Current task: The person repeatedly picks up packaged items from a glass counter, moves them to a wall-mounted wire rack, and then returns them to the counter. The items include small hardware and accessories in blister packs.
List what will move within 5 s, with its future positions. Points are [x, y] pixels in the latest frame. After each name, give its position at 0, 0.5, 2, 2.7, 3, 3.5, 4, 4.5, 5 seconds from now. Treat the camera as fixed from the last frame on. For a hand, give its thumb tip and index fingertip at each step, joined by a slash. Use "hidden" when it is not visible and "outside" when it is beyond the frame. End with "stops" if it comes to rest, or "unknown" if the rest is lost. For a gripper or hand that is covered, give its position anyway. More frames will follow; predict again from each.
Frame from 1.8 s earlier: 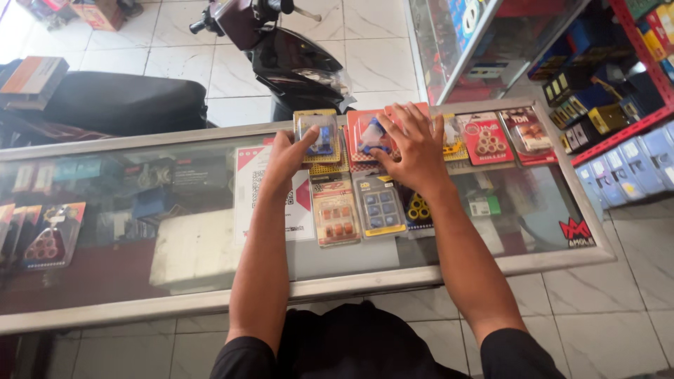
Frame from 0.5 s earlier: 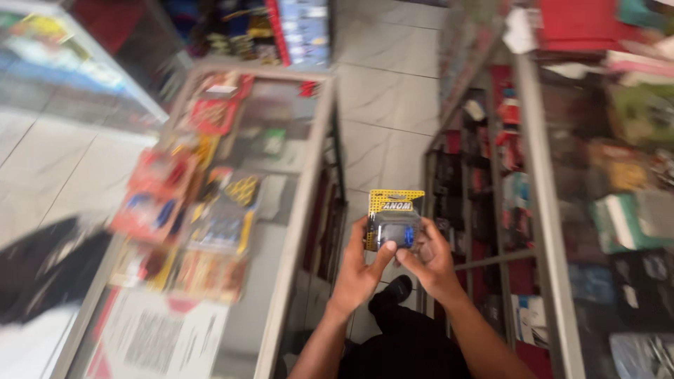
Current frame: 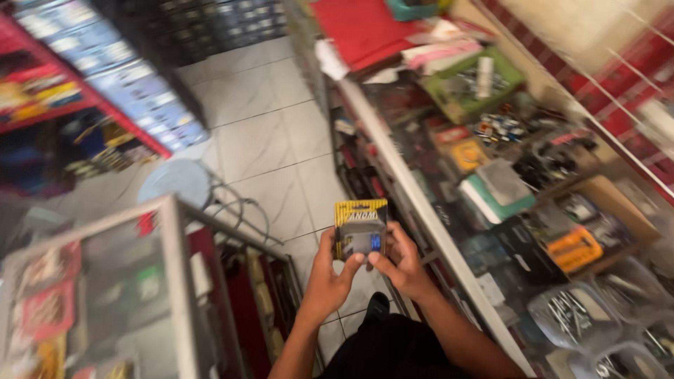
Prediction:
yellow PANOM blister pack with blue part: [361, 230] [461, 130] outside outside outside stops
left hand: [362, 254]/[348, 227] [447, 158]/[443, 136] outside outside outside [360, 98]/[362, 94] [318, 233]/[313, 231] [308, 295]/[303, 293] outside
right hand: [372, 254]/[371, 228] [458, 167]/[467, 149] outside outside [549, 5]/outside [394, 119]/[395, 115] [384, 162]/[383, 159] [374, 225]/[376, 216] [331, 322]/[321, 311]

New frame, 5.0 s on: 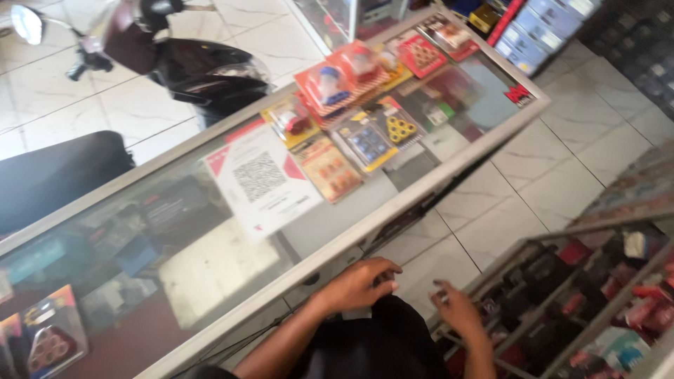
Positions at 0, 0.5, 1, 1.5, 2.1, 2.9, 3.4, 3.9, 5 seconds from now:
yellow PANOM blister pack with red part: [290, 120] [290, 120] [273, 96] [266, 74] [337, 75] [475, 223] [568, 263] outside outside
left hand: [397, 288]/[401, 273] [311, 165]/[287, 136] [283, 108]/[253, 75] [275, 101]/[260, 57] [332, 107]/[342, 61] [479, 240]/[454, 181] [572, 279]/[576, 251] outside outside
right hand: [432, 295]/[435, 281] [422, 133]/[417, 122] [326, 64]/[316, 41] [334, 78]/[328, 49] [352, 68]/[339, 24] [488, 242]/[505, 215] [586, 287]/[605, 269] outside outside

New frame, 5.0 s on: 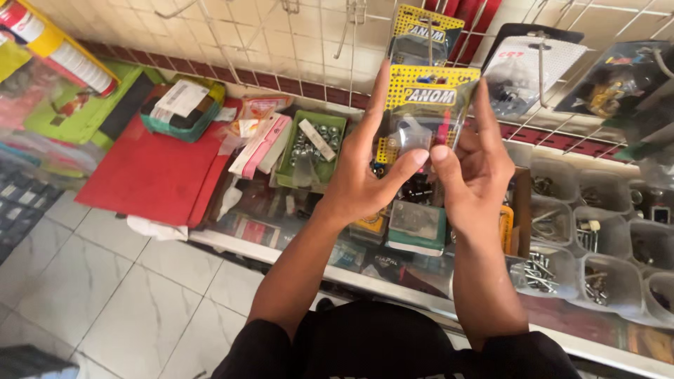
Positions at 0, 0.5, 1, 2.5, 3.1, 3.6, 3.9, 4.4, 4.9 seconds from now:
yellow PANOM blister pack with red part: [423, 118] [420, 98] [415, 83] [424, 50] stops
left hand: [424, 152]/[382, 69] [405, 129]/[374, 44] [407, 106]/[373, 29] [267, 227]/[259, 217] outside outside outside outside unknown
right hand: [436, 144]/[484, 86] [426, 126]/[478, 76] [424, 105]/[467, 56] [404, 207]/[409, 194] [352, 314]/[343, 310] [374, 363]/[370, 353] outside outside outside

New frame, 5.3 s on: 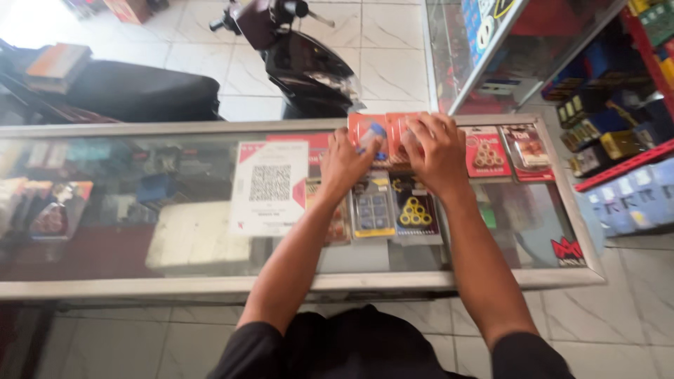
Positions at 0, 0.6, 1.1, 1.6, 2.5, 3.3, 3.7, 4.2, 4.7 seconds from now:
orange blister pack with blue and clear part: [369, 138] [359, 120] [443, 194] [515, 355] outside outside outside hidden hidden
left hand: [379, 136]/[343, 123] [351, 134]/[341, 112] [426, 223]/[429, 169] outside/[504, 328] outside outside unknown
right hand: [404, 135]/[406, 121] [409, 139]/[418, 111] [468, 197]/[495, 162] outside outside outside unknown

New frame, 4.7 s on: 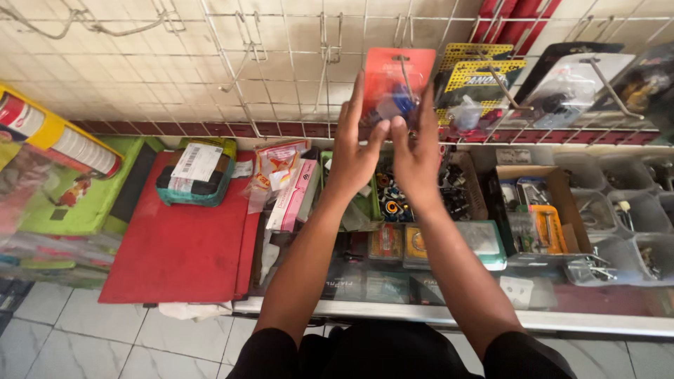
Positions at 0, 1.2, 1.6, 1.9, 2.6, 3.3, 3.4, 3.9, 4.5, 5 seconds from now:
orange blister pack with blue and clear part: [396, 88] [388, 54] stops
left hand: [390, 121]/[356, 73] [328, 195]/[308, 171] [341, 350]/[333, 345] outside outside unknown
right hand: [397, 119]/[430, 82] [359, 215]/[371, 173] [383, 353]/[367, 341] outside/[384, 374] outside outside unknown

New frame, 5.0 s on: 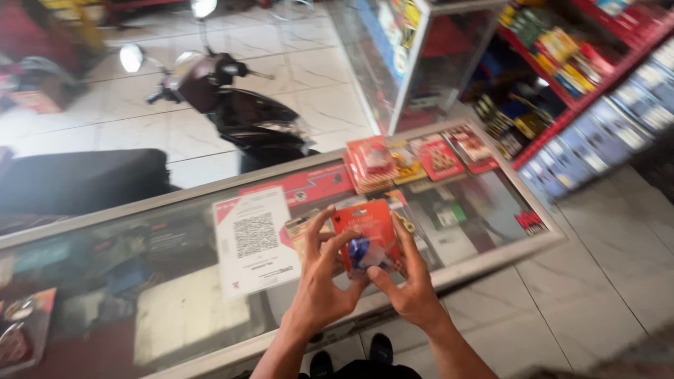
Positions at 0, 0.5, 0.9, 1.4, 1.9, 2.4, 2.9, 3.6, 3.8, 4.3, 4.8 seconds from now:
orange blister pack with round blue part: [368, 239] [488, 333] [623, 374] outside outside hidden hidden hidden hidden hidden hidden
left hand: [364, 273]/[358, 229] [470, 313]/[468, 279] [603, 346]/[604, 356] outside outside unknown
right hand: [375, 271]/[395, 216] [497, 361]/[531, 328] outside outside outside unknown

